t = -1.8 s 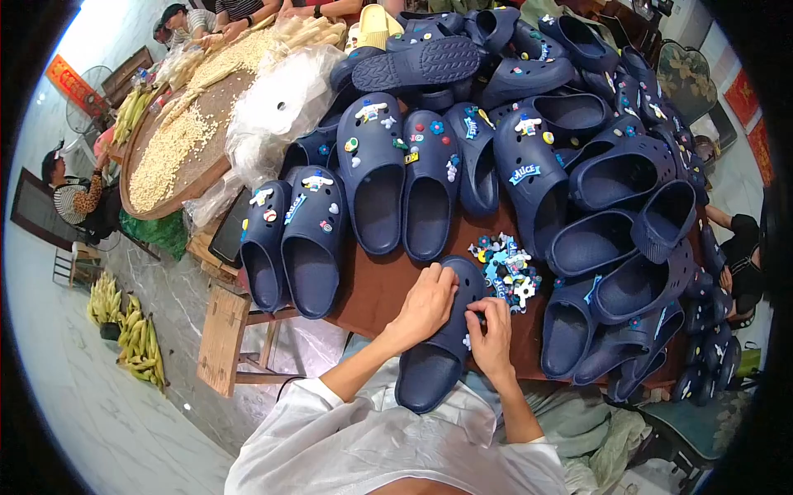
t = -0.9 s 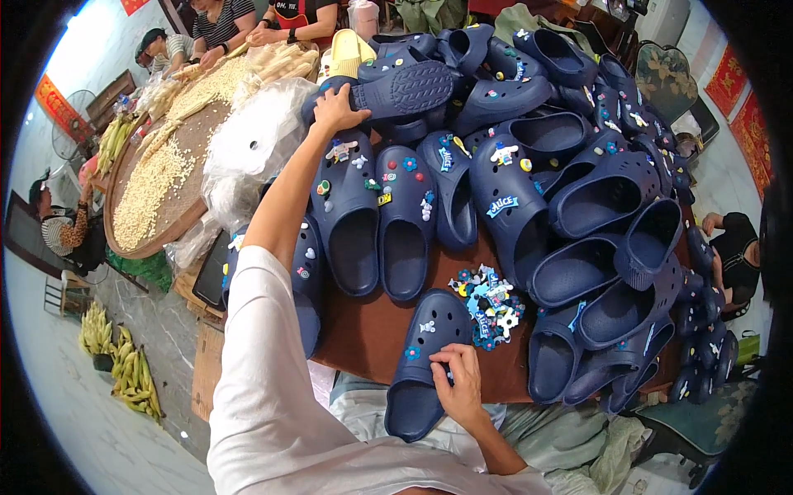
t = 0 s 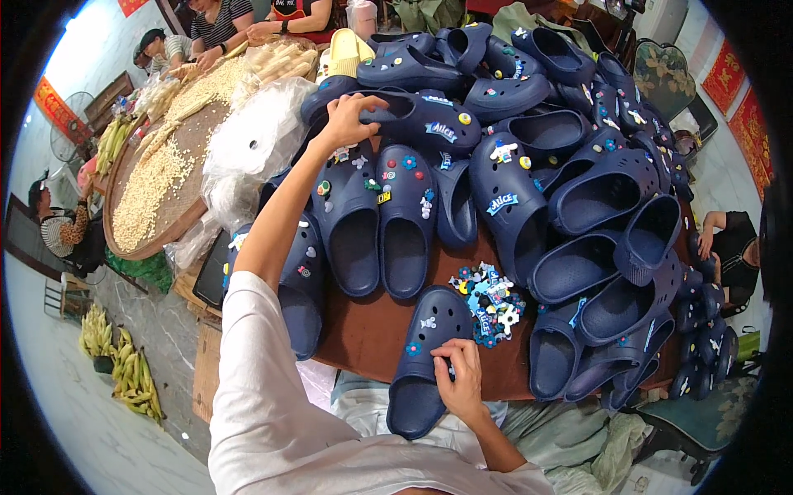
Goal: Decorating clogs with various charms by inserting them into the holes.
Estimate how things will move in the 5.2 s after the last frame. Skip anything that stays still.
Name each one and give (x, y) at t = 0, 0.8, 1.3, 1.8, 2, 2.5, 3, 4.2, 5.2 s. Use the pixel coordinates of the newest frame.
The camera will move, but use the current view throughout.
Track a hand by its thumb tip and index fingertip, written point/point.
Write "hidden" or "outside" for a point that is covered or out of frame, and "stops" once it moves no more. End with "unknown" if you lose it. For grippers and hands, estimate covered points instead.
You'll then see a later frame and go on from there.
small gray figure charm: (429, 323) (428, 321) (428, 320) (431, 326) (446, 319) (494, 313) hidden hidden hidden
blue flower charm: (414, 349) (414, 349) (414, 349) (414, 349) (414, 349) (414, 349) (460, 350) hidden hidden
left hand: (370, 128)/(382, 106) (423, 309)/(429, 281) (412, 365)/(423, 334) (411, 363)/(420, 346) (412, 362)/(420, 345) (415, 361)/(423, 341) (426, 385)/(424, 355) (348, 343)/(357, 348) (464, 320)/(458, 294)
right hand: (437, 360)/(437, 354) (432, 344)/(434, 324) (432, 328)/(431, 309) (422, 328)/(438, 319) (435, 321)/(450, 315) (488, 314)/(495, 308) (451, 354)/(460, 343) (504, 307)/(510, 306) (456, 369)/(461, 361)

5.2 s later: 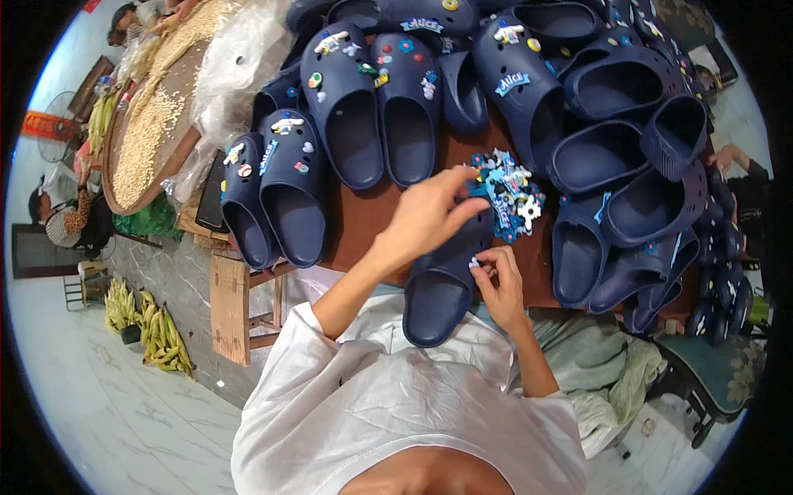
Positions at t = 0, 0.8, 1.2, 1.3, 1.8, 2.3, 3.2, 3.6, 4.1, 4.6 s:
navy clog: (446, 270) (450, 260) (449, 260) (449, 261) (450, 261) (453, 258) (449, 252) (504, 237) (663, 283) (692, 261)
left hand: (480, 207)/(472, 178) (443, 271)/(462, 258) (437, 267)/(453, 253) (434, 267)/(454, 253) (433, 269)/(452, 257) (420, 268)/(443, 258) (402, 258)/(424, 248) (455, 270)/(483, 263) (472, 280)/(489, 274) (463, 282)/(476, 276)
right hand: (474, 268)/(479, 258) (471, 260)/(482, 261) (467, 254)/(481, 261) (467, 254)/(480, 262) (465, 253)/(480, 260) (467, 255)/(471, 259) (464, 289)/(486, 261) (474, 327)/(494, 297) (613, 348)/(621, 331) (684, 311)/(673, 296)

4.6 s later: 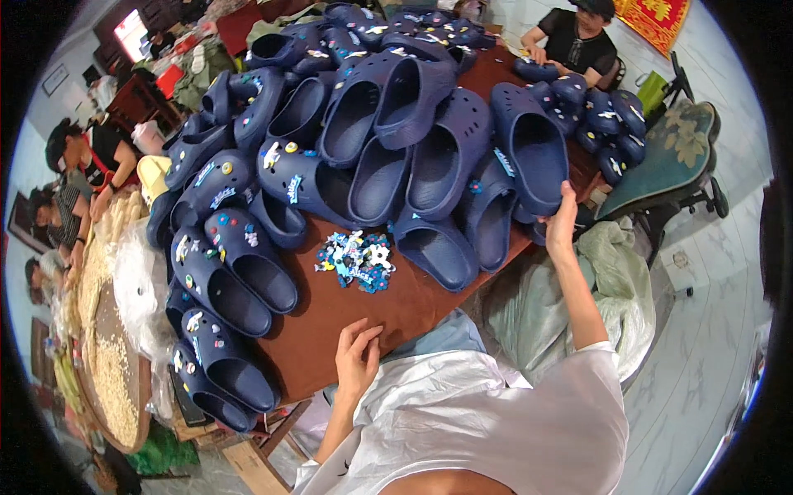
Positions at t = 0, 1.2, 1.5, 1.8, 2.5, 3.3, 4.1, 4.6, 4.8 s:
navy clog: (414, 100) (414, 100) (414, 100) (414, 100) (414, 100) (414, 100) (405, 161) (352, 335) (347, 339)
left hand: (375, 340)/(379, 329) (383, 342)/(387, 329) (382, 341)/(386, 327) (382, 339)/(387, 325) (364, 335)/(366, 322) (364, 338)/(367, 325) (348, 334)/(352, 323) (325, 344)/(306, 329) (339, 341)/(310, 323)
right hand: (565, 183)/(550, 184) (544, 165)/(548, 159) (551, 169)/(553, 162) (551, 169)/(554, 163) (393, 217)/(382, 201) (367, 175)/(356, 140) (412, 256)/(420, 243) (410, 387)/(398, 391) (406, 390)/(392, 393)

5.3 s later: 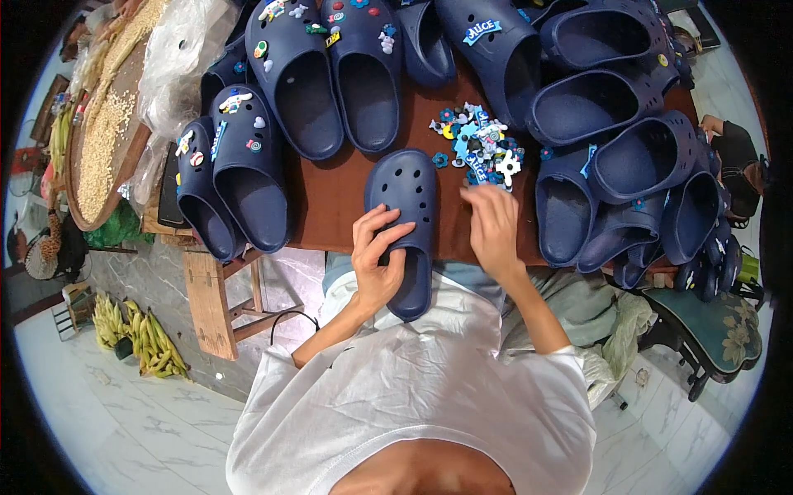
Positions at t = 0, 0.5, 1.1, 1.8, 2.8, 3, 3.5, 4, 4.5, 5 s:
navy clog: (401, 233) (417, 228) (421, 226) (421, 228) (428, 237) stops
blue Alice banner charm: hidden (486, 144) (467, 152) (438, 164) stops
left hand: (394, 248)/(410, 227) (411, 239)/(430, 220) (424, 238)/(433, 216) (406, 189)/(403, 163) (430, 168)/(419, 154) (426, 168)/(417, 156) (426, 169)/(418, 154) (428, 170)/(422, 154) (425, 170)/(424, 157) (425, 192)/(428, 173)
right hand: (475, 211)/(465, 194) (460, 177)/(454, 163) (485, 170)/(491, 157) (443, 167)/(447, 153) (442, 176)/(449, 163) (441, 177)/(445, 159) (440, 177)/(444, 165) (440, 179)/(445, 164) (485, 200)/(492, 173) (500, 196)/(503, 175)

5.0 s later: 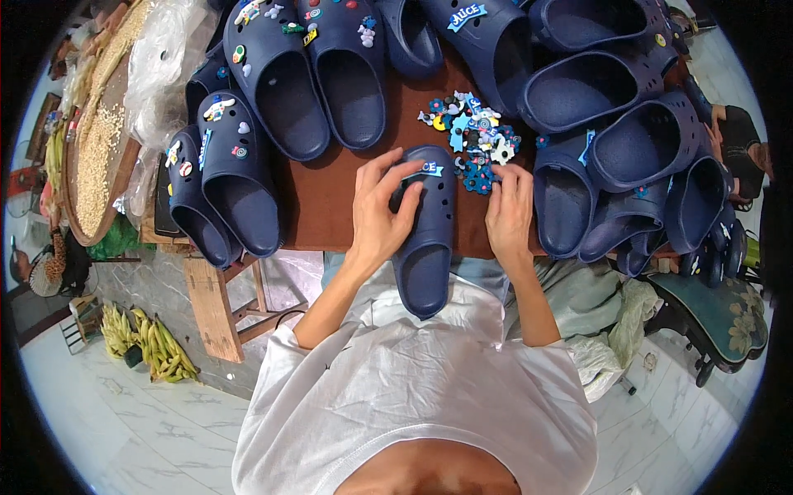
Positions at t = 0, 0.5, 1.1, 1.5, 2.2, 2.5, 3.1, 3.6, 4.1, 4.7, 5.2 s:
navy clog: (423, 229) (419, 224) (419, 221) (421, 219) (423, 219) (411, 218) (411, 219) (405, 219) stops
blue flower charm: hidden hidden (487, 201) (459, 208) (451, 210) (443, 212) (435, 231) stops
pink and teal candy charm: hidden hidden hidden hidden hidden hidden hidden hidden (448, 184) (418, 205) (412, 206)
left hand: (416, 186)/(418, 166) (451, 288)/(455, 272) (454, 240)/(451, 232) (453, 240)/(454, 237) (451, 243)/(452, 243) (436, 248)/(437, 241) (385, 232)/(402, 225) (389, 232)/(401, 225) (402, 222)/(414, 211) (403, 214)/(414, 207) (402, 214)/(410, 207)
right hand: (496, 185)/(498, 163) (480, 192)/(487, 180) (482, 205)/(487, 192) (462, 215)/(455, 199) (457, 209)/(455, 205) (448, 231)/(441, 213) (489, 157)/(494, 135) (484, 135)/(492, 123) (455, 183)/(458, 175) (428, 209)/(428, 201) (426, 221)/(421, 205)

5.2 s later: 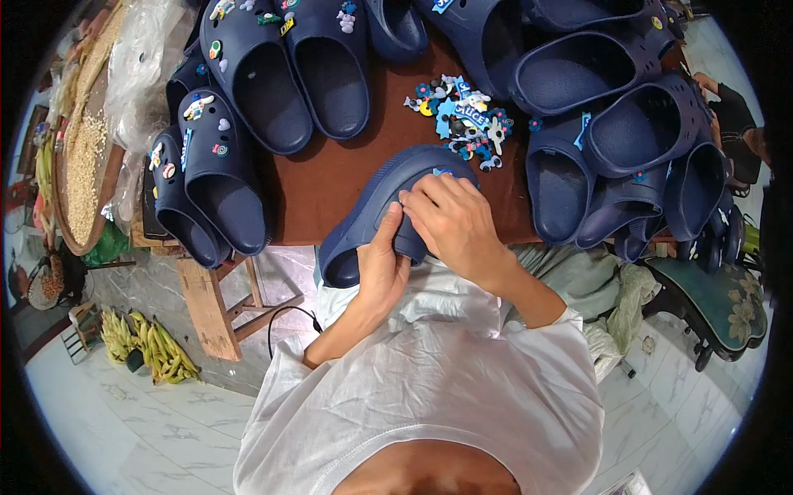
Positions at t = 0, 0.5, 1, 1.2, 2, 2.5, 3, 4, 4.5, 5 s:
navy clog: (390, 215) (383, 217) (377, 221) (378, 221) (388, 214) (387, 218) (391, 217) (382, 217) (381, 217) (398, 200)
left hand: (390, 206)/(398, 198) (370, 211)/(383, 203) (364, 229)/(374, 206) (371, 230)/(382, 209) (379, 222)/(395, 214) (391, 213)/(405, 222) (396, 214)/(405, 213) (398, 217)/(406, 209) (397, 226)/(407, 221) (387, 218)/(389, 200)
right hand: (415, 213)/(408, 196) (413, 223)/(404, 203) (483, 159)/(480, 150) (466, 138)/(469, 124) (410, 227)/(408, 215) (417, 234)/(403, 218) (429, 234)/(419, 222) (422, 203)/(411, 184) (413, 208)/(413, 196) (503, 180)/(502, 170)

